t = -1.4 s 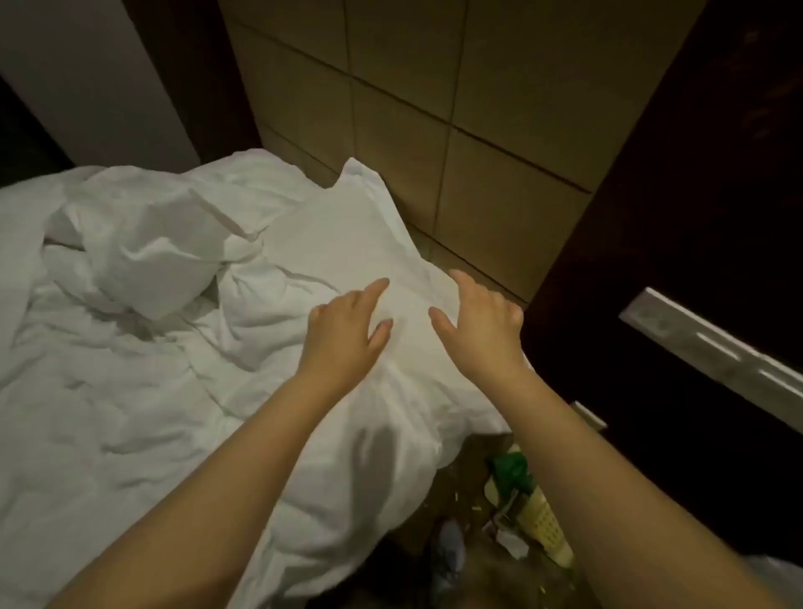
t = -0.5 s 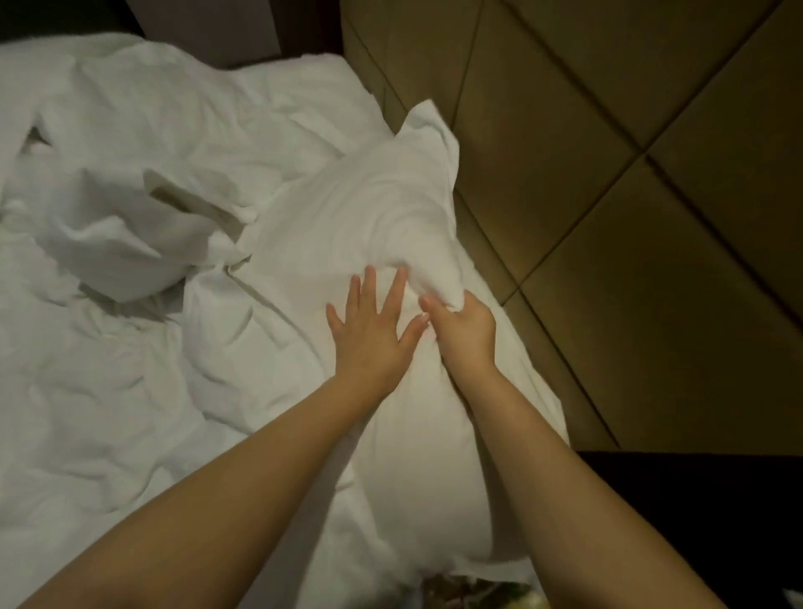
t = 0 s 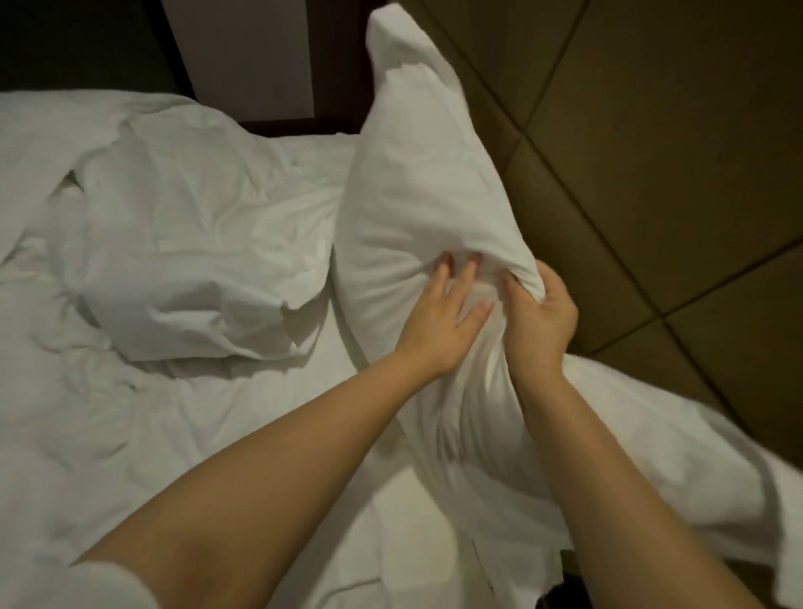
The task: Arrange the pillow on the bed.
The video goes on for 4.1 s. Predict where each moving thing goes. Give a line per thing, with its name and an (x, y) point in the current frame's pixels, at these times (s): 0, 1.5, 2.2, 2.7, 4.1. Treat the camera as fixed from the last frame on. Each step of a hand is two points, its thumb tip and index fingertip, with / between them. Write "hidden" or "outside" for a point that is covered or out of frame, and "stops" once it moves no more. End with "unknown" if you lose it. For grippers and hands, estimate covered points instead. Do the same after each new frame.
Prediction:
white pillow: (483, 339) (474, 425) stops
white quilt: (113, 389) (113, 389) (113, 389) (71, 312) (25, 211)
left hand: (485, 294)/(467, 246) (274, 556)/(271, 487) (206, 334)/(185, 260) (186, 255)/(188, 272) (168, 174)/(143, 119)
right hand: (509, 273)/(508, 258) (330, 542)/(375, 490) (173, 333)/(242, 258) (189, 265)/(215, 265) (215, 171)/(215, 125)

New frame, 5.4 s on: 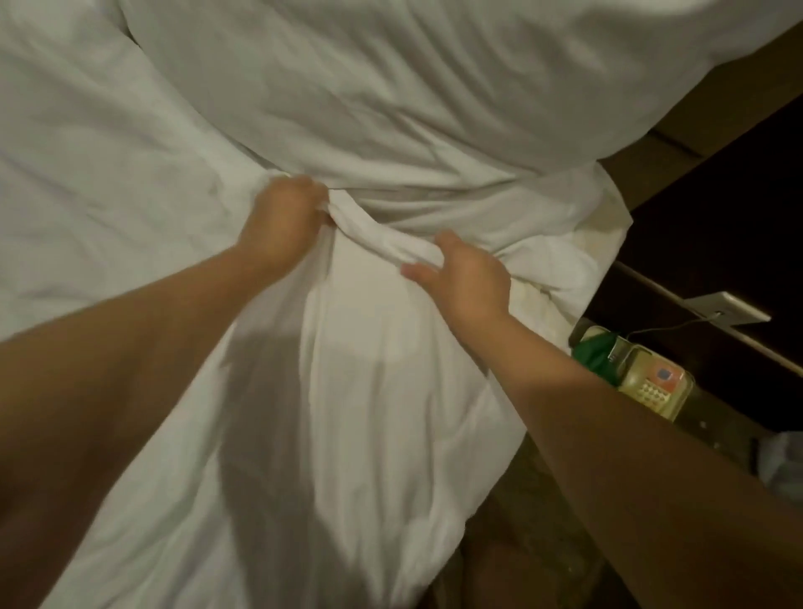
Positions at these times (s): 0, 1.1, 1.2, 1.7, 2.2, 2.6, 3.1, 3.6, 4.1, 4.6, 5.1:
white quilt: (213, 364) outside outside outside outside outside outside outside outside outside outside
left hand: (320, 212)/(317, 208) (373, 364)/(359, 315) (343, 398)/(329, 346) outside unknown
right hand: (405, 261)/(436, 249) (390, 351)/(410, 300) (367, 381)/(384, 324) outside unknown

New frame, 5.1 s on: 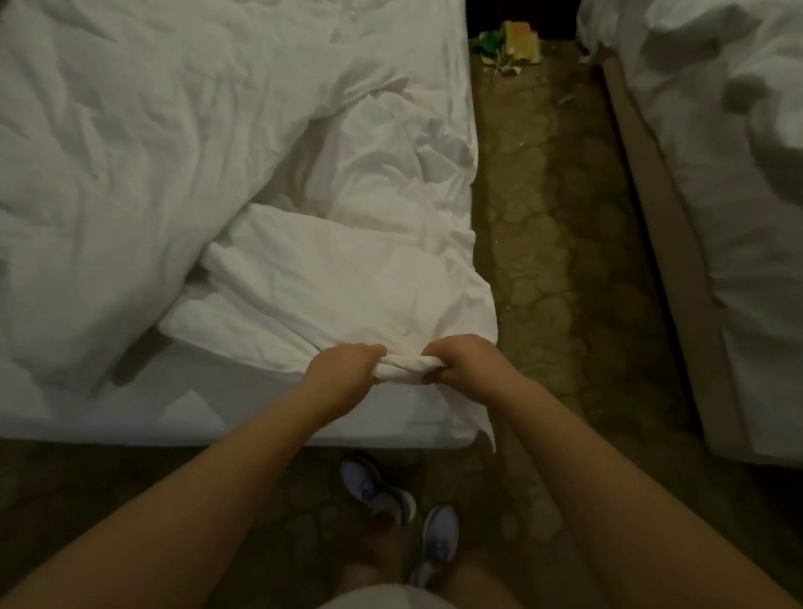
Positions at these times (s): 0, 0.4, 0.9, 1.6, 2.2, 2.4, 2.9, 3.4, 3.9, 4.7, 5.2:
white quilt: (251, 138) (248, 168) (208, 164) (244, 226) (248, 250) (223, 209) (223, 209) (223, 209) (132, 187) outside outside
left hand: (384, 364)/(382, 356) (371, 469)/(368, 434) outside/(269, 553) outside outside outside outside (8, 368)/(2, 326) outside outside outside
right hand: (424, 375)/(421, 369) (400, 468)/(418, 476) outside outside outside outside outside (64, 332)/(140, 307) outside/(16, 246) outside outside

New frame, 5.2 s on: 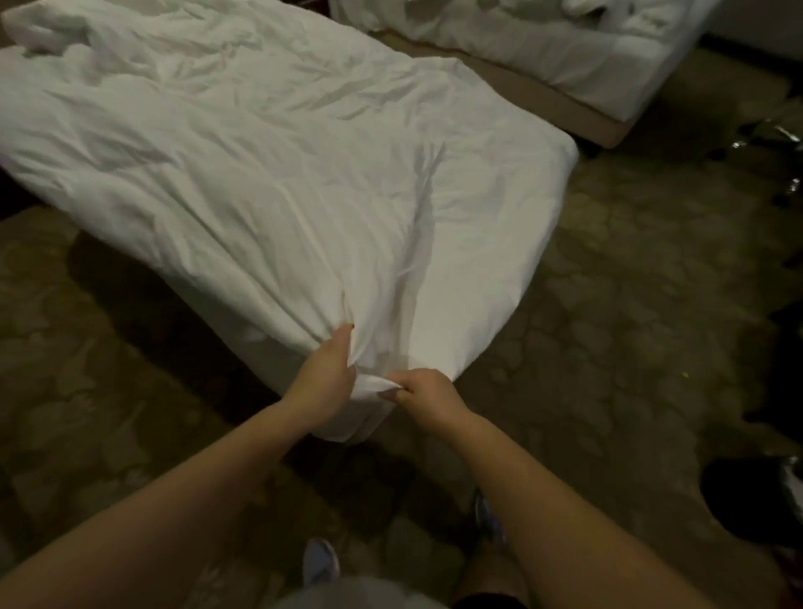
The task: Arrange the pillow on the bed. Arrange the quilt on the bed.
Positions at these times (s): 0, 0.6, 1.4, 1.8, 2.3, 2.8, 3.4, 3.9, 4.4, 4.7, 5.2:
white quilt: (314, 157) (293, 210) (345, 168) (345, 168) (345, 168) (345, 168) (345, 168) outside outside outside outside
left hand: (350, 356)/(347, 315) (320, 528)/(321, 526) (47, 227)/(74, 227) outside outside outside outside outside outside (57, 5)/outside (63, 7)/(67, 14)
right hand: (382, 387)/(376, 394) (373, 522)/(356, 511) (117, 227)/(119, 227) (32, 120)/(34, 122) outside outside outside (33, 6)/(32, 2) outside outside/(87, 0) outside

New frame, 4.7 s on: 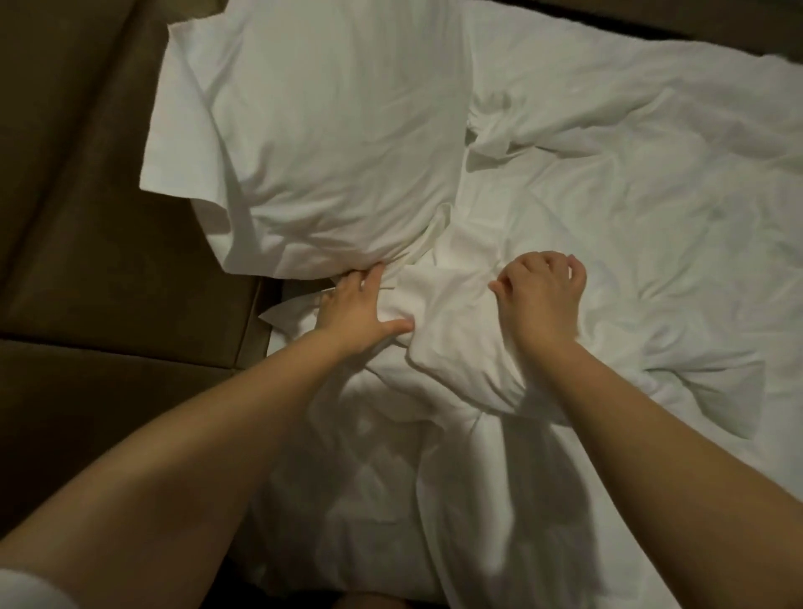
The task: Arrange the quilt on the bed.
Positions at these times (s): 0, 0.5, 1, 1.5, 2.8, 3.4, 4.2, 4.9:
white quilt: (640, 289) (678, 316) outside outside outside hidden outside outside
left hand: (412, 319)/(378, 258) (407, 310)/(397, 312) (559, 529)/(534, 522) unknown
right hand: (499, 276)/(509, 279) (492, 305)/(505, 300) outside/(573, 520) outside outside outside outside outside

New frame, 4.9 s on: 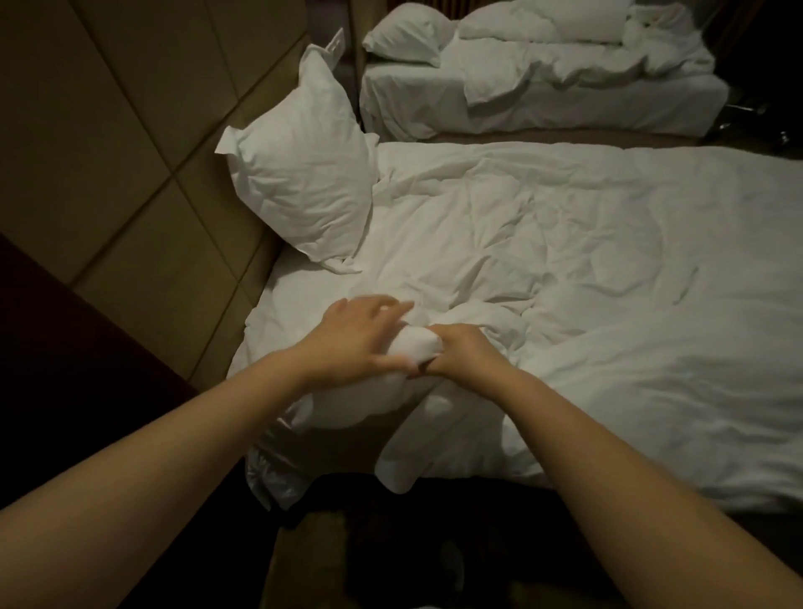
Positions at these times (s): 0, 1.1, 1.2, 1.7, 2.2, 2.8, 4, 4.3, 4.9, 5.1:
white quilt: (602, 295) (593, 413) (587, 418) (617, 496) (557, 540) (564, 501) (554, 390) (577, 300) (587, 145) (587, 145)
left hand: (421, 362)/(410, 298) (377, 483)/(376, 460) (381, 525)/(394, 424) outside/(377, 527) outside/(313, 556) outside (319, 423)/(344, 369) (377, 322)/(399, 278) (409, 91)/(412, 42) (460, 156)/(464, 120)
right hand: (403, 367)/(406, 331) (365, 514)/(383, 448) (369, 528)/(388, 471) outside/(368, 541) outside/(324, 519) outside/(339, 570) (367, 477)/(410, 388) (416, 374)/(444, 329) (474, 99)/(489, 37) (495, 180)/(508, 144)

